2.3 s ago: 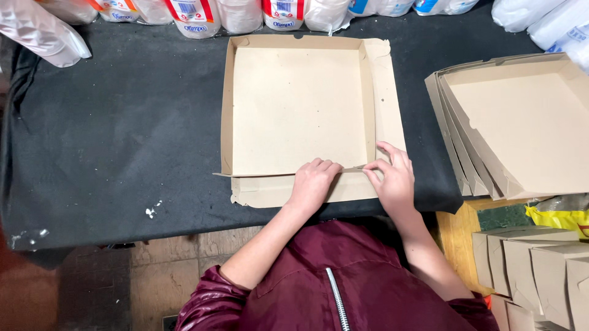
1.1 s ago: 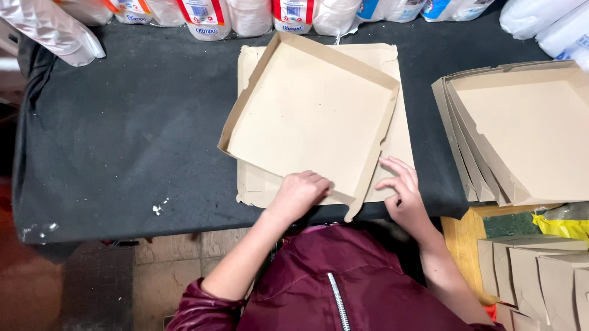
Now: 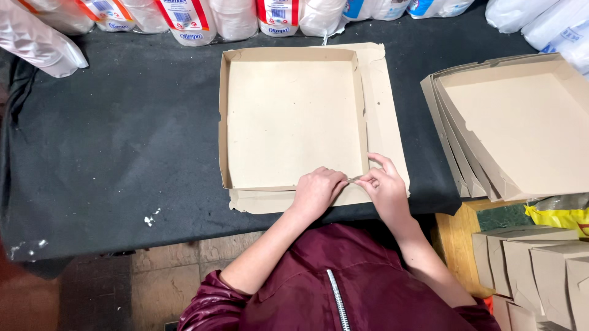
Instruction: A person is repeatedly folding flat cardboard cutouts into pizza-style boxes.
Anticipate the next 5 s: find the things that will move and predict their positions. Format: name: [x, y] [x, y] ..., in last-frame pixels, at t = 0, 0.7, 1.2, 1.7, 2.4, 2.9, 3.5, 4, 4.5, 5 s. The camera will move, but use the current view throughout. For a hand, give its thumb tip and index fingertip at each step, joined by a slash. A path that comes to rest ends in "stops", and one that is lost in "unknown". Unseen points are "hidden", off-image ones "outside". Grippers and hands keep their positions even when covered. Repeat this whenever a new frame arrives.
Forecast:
folded cardboard pizza box tray: [294, 118] [407, 109] [464, 115] [529, 123] [535, 122] stops
cardboard pizza box cutout with round hole: [313, 125] [313, 125] [313, 125] [311, 121] [312, 121] [309, 112] [308, 111] [307, 111] [307, 111] [300, 110]
left hand: [345, 181]/[343, 185] [316, 221]/[321, 213] [307, 205]/[310, 181] [291, 194]/[301, 185] [292, 184]/[295, 184] [296, 179]/[296, 180] [293, 175]/[289, 178] [292, 169]/[288, 174] [292, 170]/[289, 174] [278, 181]/[275, 176]
right hand: [359, 181]/[364, 178] [499, 173]/[510, 165] unknown

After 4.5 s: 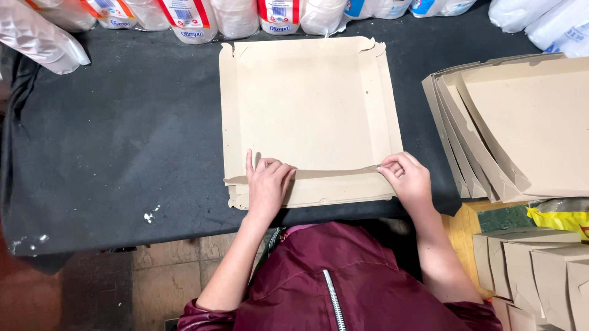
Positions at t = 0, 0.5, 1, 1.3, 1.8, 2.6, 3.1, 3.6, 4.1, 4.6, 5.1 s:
cardboard pizza box cutout with round hole: [309, 110] [302, 109] [281, 136] [268, 147] [290, 111] [291, 111] [289, 112] [290, 111] [285, 110] [282, 109] [303, 122]
left hand: [294, 169]/[291, 173] [279, 180]/[277, 176] [253, 228]/[247, 203] [244, 211]/[248, 207] [316, 173]/[312, 175] [315, 172]/[311, 177] [349, 173]/[345, 176] [351, 172]/[346, 176] [351, 176]/[342, 176] [338, 175]/[332, 176] [243, 162]/[252, 153]
right hand: [381, 169]/[381, 165] [379, 168]/[384, 160] [366, 169]/[362, 168] [359, 162]/[352, 151] [370, 182]/[368, 171] [366, 176]/[367, 173] [365, 177]/[364, 174] [369, 174]/[368, 171] [353, 178]/[355, 172] [353, 177]/[357, 168] [383, 169]/[378, 168]

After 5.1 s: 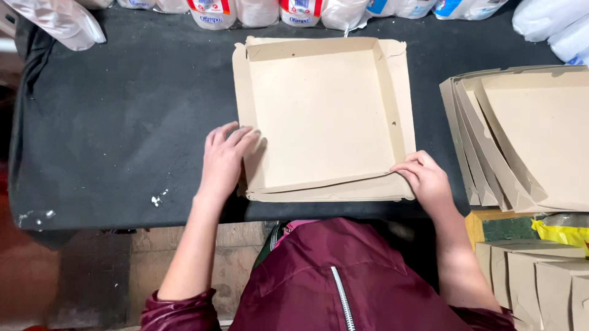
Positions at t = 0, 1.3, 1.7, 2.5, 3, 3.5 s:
cardboard pizza box cutout with round hole: [319, 118] [297, 100] [297, 100] [309, 116] [310, 115] [330, 112]
left hand: [256, 154]/[266, 144] [339, 172]/[337, 169] [338, 168]/[334, 169] [270, 153]/[279, 147] [285, 193]/[280, 188] [355, 199]/[348, 195]
right hand: [396, 171]/[391, 170] [364, 174]/[369, 171] [368, 171]/[373, 171] [379, 175]/[381, 173] [381, 164]/[386, 149] [371, 206]/[376, 201]

